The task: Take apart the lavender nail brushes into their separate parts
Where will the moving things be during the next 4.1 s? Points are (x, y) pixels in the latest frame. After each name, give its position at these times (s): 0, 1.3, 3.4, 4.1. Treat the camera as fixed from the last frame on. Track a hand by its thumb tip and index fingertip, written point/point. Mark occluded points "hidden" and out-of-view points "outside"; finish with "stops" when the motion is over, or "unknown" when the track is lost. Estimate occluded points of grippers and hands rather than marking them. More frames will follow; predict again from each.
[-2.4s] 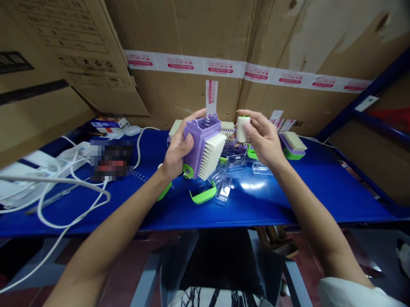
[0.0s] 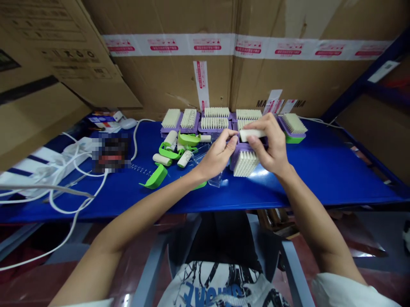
lavender nail brush with white bristles: (245, 159) (241, 147) (233, 147) (233, 150)
white pumice piece with green base: (252, 135) (245, 127) (245, 129) (239, 129)
left hand: (238, 137)/(238, 140) (241, 148)/(238, 131) (246, 139)/(244, 126) (253, 135)/(253, 133)
right hand: (247, 139)/(241, 131) (248, 136)/(249, 122) (248, 140)/(250, 123) (235, 146)/(252, 135)

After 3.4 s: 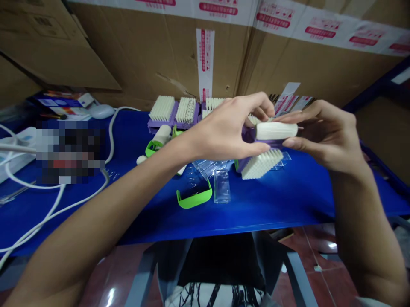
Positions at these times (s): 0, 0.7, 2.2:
left hand: (282, 146)/(278, 127) (297, 142)/(292, 139) (298, 141)/(287, 134)
right hand: (280, 146)/(288, 123) (262, 154)/(284, 140) (269, 151)/(283, 139)

